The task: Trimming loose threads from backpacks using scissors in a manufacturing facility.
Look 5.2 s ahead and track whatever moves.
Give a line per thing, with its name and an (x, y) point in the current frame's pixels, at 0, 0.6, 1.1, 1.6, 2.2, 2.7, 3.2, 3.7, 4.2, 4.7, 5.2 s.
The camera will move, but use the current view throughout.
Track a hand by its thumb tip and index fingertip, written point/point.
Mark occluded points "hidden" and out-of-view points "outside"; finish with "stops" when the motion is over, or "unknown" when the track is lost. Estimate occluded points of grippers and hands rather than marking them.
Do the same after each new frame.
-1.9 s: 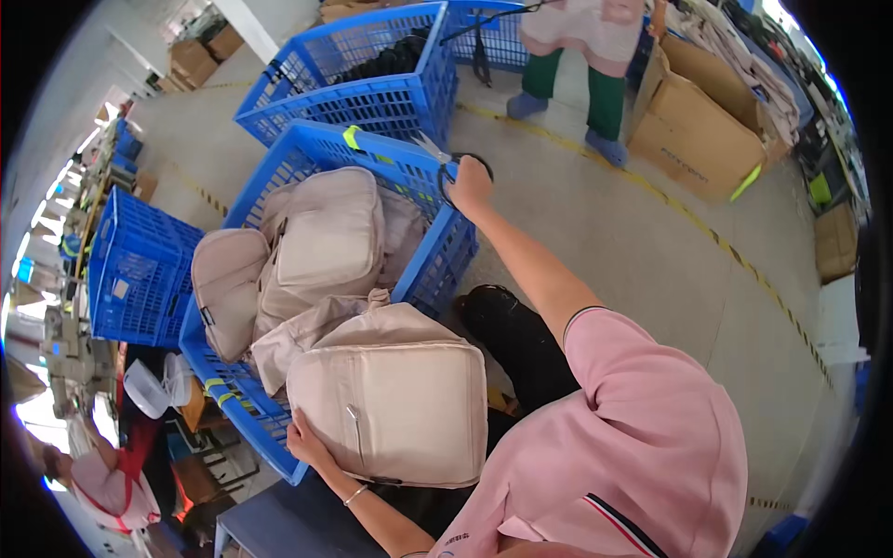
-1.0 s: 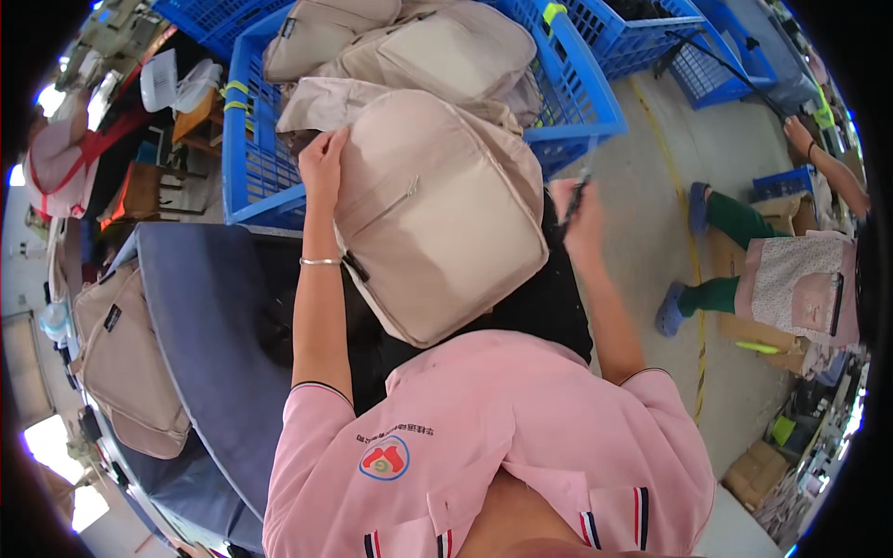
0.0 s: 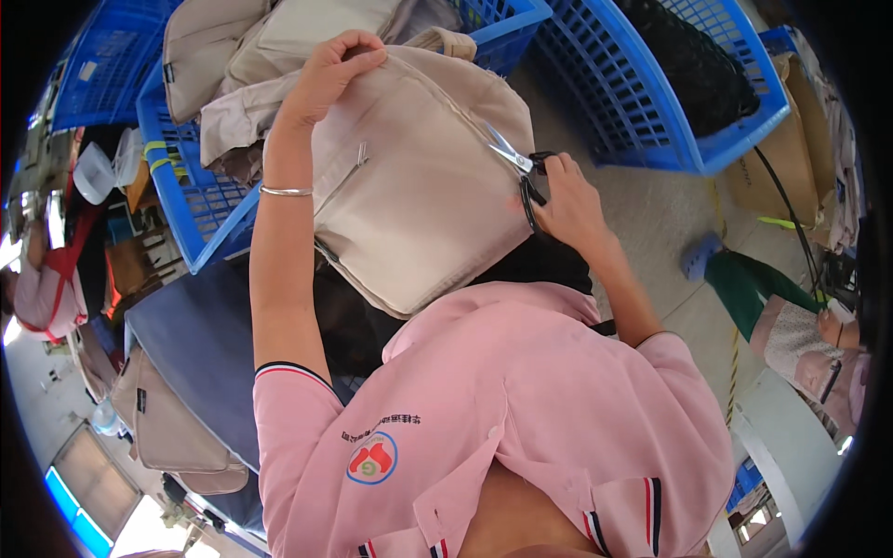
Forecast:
black-handled scissors: (523, 165) (499, 152) (501, 143) (518, 145) (517, 148) (493, 130) (478, 102) (468, 90) (486, 76) (471, 71) (487, 87)
beige backpack: (416, 181) (412, 176) (412, 170) (398, 172) (416, 152) (413, 131) (407, 105) (398, 97) (388, 110) (390, 104) (320, 72)
left hand: (383, 57)/(385, 54) (372, 61)/(374, 57) (375, 59)/(378, 56) (440, 87)/(451, 66) (434, 89)/(436, 88) (434, 77)/(434, 75) (431, 57)/(433, 57) (423, 42)/(431, 26) (326, 116)/(314, 115) (344, 170)/(343, 171) (262, 128)/(258, 128)
right hand: (511, 197)/(545, 172) (479, 192)/(521, 166) (482, 173)/(520, 163) (501, 164)/(514, 158) (510, 178)/(536, 154) (487, 159)/(516, 142) (473, 125)/(498, 113) (465, 111)/(487, 99) (473, 91)/(497, 97) (461, 86)/(483, 90) (476, 93)/(476, 100)

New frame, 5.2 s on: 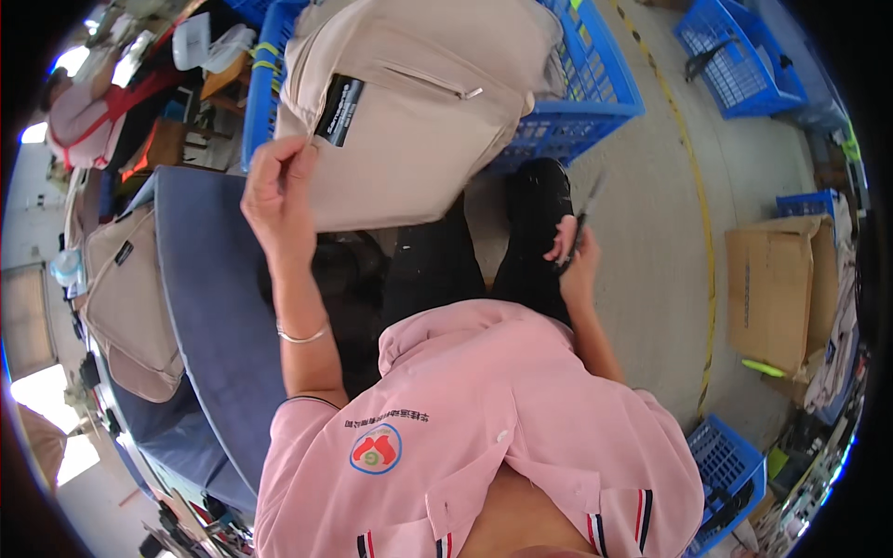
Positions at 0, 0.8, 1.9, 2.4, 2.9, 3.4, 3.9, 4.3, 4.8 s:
black-handled scissors: (579, 226) (558, 185) (561, 171) (584, 186) (595, 220) (552, 205) (520, 185) (524, 196) (545, 190)
beige backpack: (405, 119) (459, 162) (476, 158) (470, 160) (467, 154) (82, 293) (116, 300) (114, 284) (118, 295)
left hand: (306, 150)/(301, 147) (457, 111)/(454, 109) (507, 109)/(513, 87) (474, 97)/(461, 68) (424, 184)/(423, 174) (78, 307)/(75, 304) (161, 253)/(132, 249) (144, 273)/(124, 266) (131, 265)/(125, 263)
right hand: (564, 226)/(560, 230) (549, 216)/(581, 191) (542, 201)/(582, 188) (565, 197)/(584, 211) (582, 192)/(577, 196) (534, 201)/(540, 216) (506, 196)/(524, 211) (505, 212)/(533, 221) (525, 203)/(554, 220)

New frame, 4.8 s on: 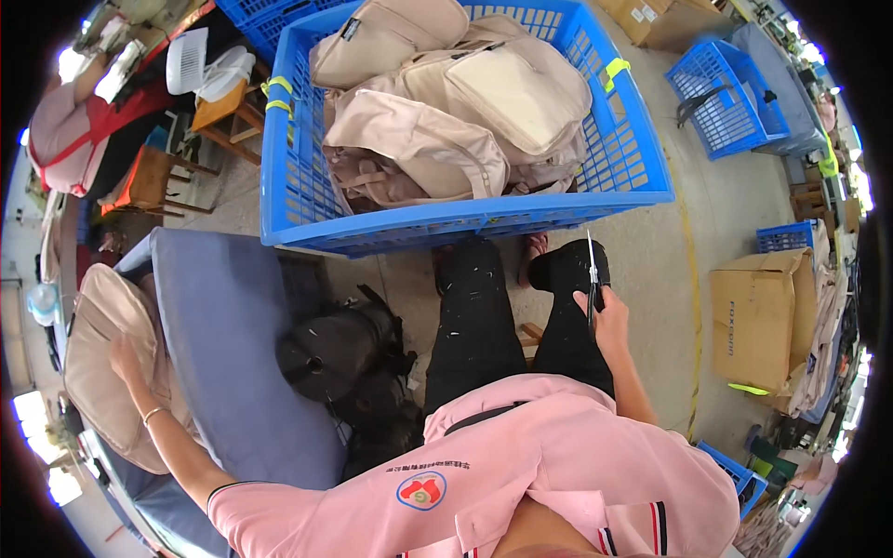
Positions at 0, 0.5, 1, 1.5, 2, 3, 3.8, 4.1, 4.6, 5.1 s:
black-handled scissors: (593, 279) (593, 282) (613, 287) (632, 280) (575, 248) (649, 311) (629, 309) (614, 298) (610, 298) (607, 280)
beige backpack: (509, 91) (509, 91) (533, 85) (532, 230) (496, 252) (570, 298) (547, 292) (539, 296) (534, 294) (532, 288)
left hand: (125, 324)/(117, 319) (462, 104)/(451, 105) (501, 68)/(496, 80) (509, 323)/(517, 325) (493, 351)/(498, 345) (643, 238)/(642, 236) (602, 204)/(599, 200) (602, 205)/(600, 201) (596, 204)/(594, 201) (594, 215)/(595, 210)
right hand: (576, 293)/(598, 306) (578, 297)/(596, 308) (598, 297)/(604, 313) (615, 290)/(604, 298) (566, 267)/(582, 265) (633, 310)/(644, 303) (608, 329)/(634, 319) (596, 321)/(627, 315) (590, 319)/(617, 321) (588, 301)/(611, 305)

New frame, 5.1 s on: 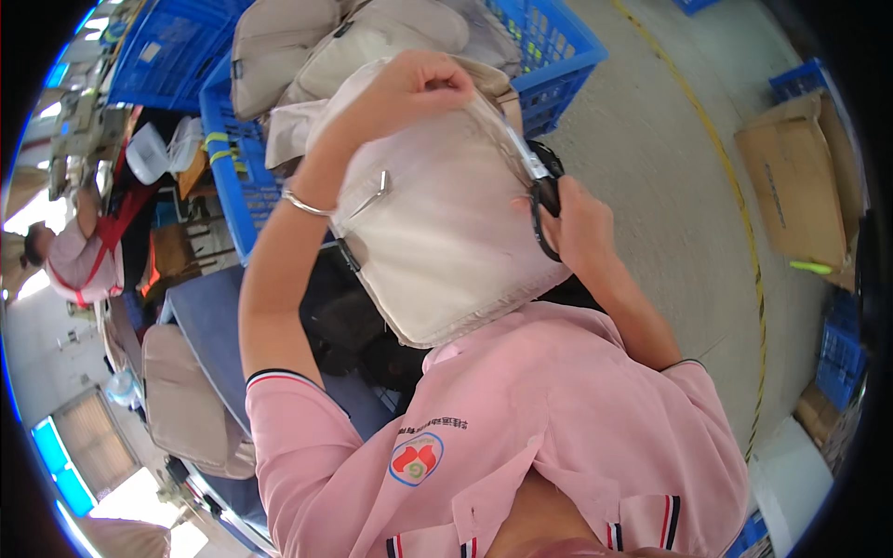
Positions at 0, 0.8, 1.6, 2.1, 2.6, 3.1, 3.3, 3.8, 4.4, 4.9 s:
black-handled scissors: (539, 174) (543, 197) (499, 191) (453, 186) (462, 184) (480, 180) (475, 164) (524, 142) (526, 137) (496, 102)
beige backpack: (440, 216) (365, 182) (369, 242) (360, 240) (359, 240) (376, 230) (376, 231) (430, 203) (420, 203) (403, 212)
left hand: (461, 114)/(465, 109) (299, 277)/(296, 269) (282, 181)/(284, 175) (287, 181)/(289, 177) (293, 180)/(298, 174) (320, 160)/(324, 157) (339, 150)/(342, 145) (304, 288)/(296, 270) (296, 355)/(284, 330) (320, 197)/(302, 188)
right hand: (519, 206)/(561, 201) (526, 214)/(528, 225) (497, 229)/(525, 191) (459, 225)/(483, 175) (460, 219)/(488, 176) (471, 218)/(505, 190) (465, 201)/(502, 176) (508, 163)/(523, 163) (513, 161)/(526, 161) (487, 136)/(521, 118)

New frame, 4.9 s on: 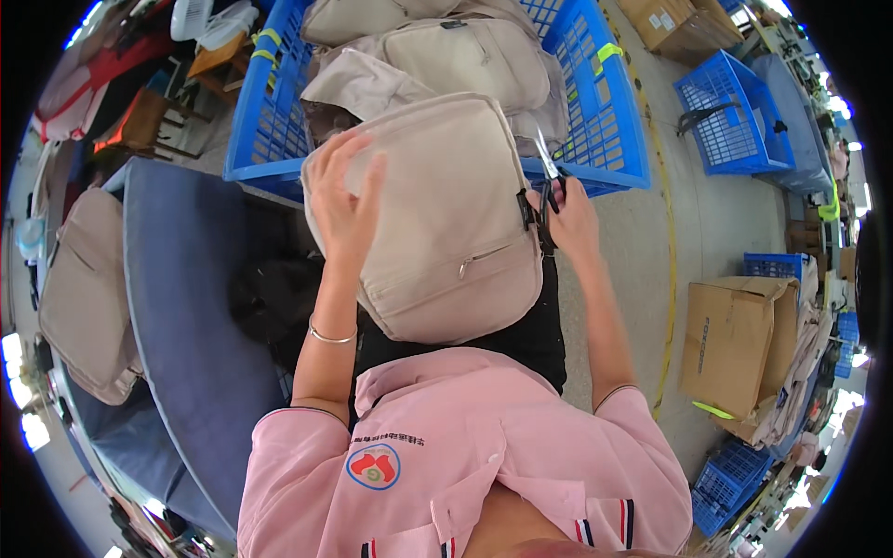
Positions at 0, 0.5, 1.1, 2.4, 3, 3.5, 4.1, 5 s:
black-handled scissors: (551, 173) (520, 138) (539, 124) (602, 194) (635, 248) (568, 233) (582, 261) (574, 303)
beige backpack: (433, 220) (437, 210) (424, 210) (466, 223) (415, 270) (422, 255) (441, 260) (438, 270)
left hand: (378, 162)/(366, 143) (359, 180)/(334, 160) (348, 227)/(319, 209) (378, 268)/(385, 264) (357, 235)/(330, 239) (422, 210)/(430, 191) (432, 234)/(436, 228) (412, 269)/(419, 258)
right hand: (529, 195)/(559, 196) (504, 157)/(541, 159) (512, 138)/(537, 155) (583, 184)/(586, 191) (599, 244)/(600, 238) (524, 252)/(549, 245) (563, 286)/(587, 260) (570, 347)/(596, 289)

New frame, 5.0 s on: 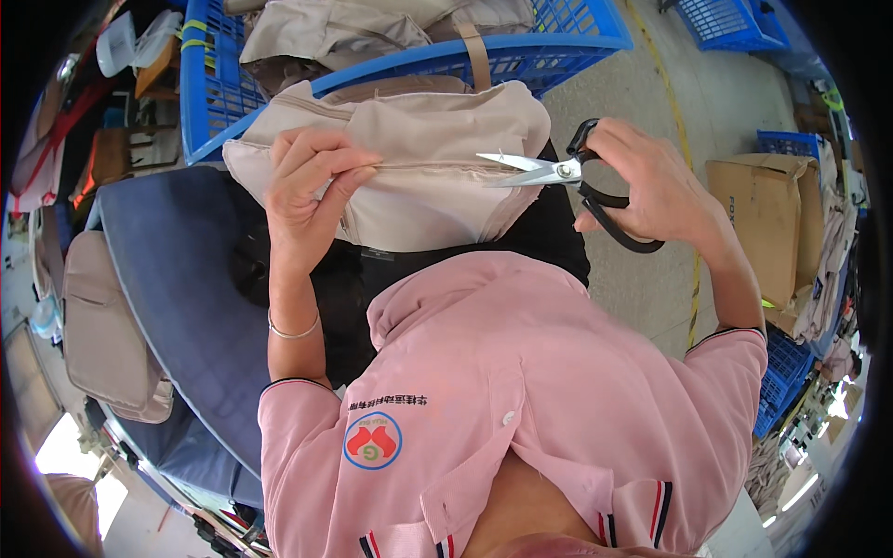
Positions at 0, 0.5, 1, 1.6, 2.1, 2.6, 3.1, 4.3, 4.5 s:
black-handled scissors: (569, 172) (552, 188) (543, 184) (528, 171) (529, 152) (580, 124) (589, 98) (587, 127) (589, 132)
beige backpack: (398, 167) (401, 168) (397, 172) (391, 168) (380, 161) (396, 180) (436, 192) (70, 348) (99, 354)
left hand: (370, 176)/(370, 161) (370, 193)/(371, 176) (381, 184)/(383, 171) (394, 166)/(398, 156) (352, 128)/(354, 121) (370, 157)/(367, 150) (379, 206)/(377, 189) (79, 447)/(83, 450) (96, 374)/(91, 391)
right hand: (578, 224)/(593, 152) (573, 238)/(596, 173) (558, 233)/(597, 175) (540, 220)/(574, 170) (540, 202)/(572, 156) (556, 147)/(581, 131) (579, 128)/(589, 120) (585, 150)/(593, 140) (584, 151)/(593, 143)

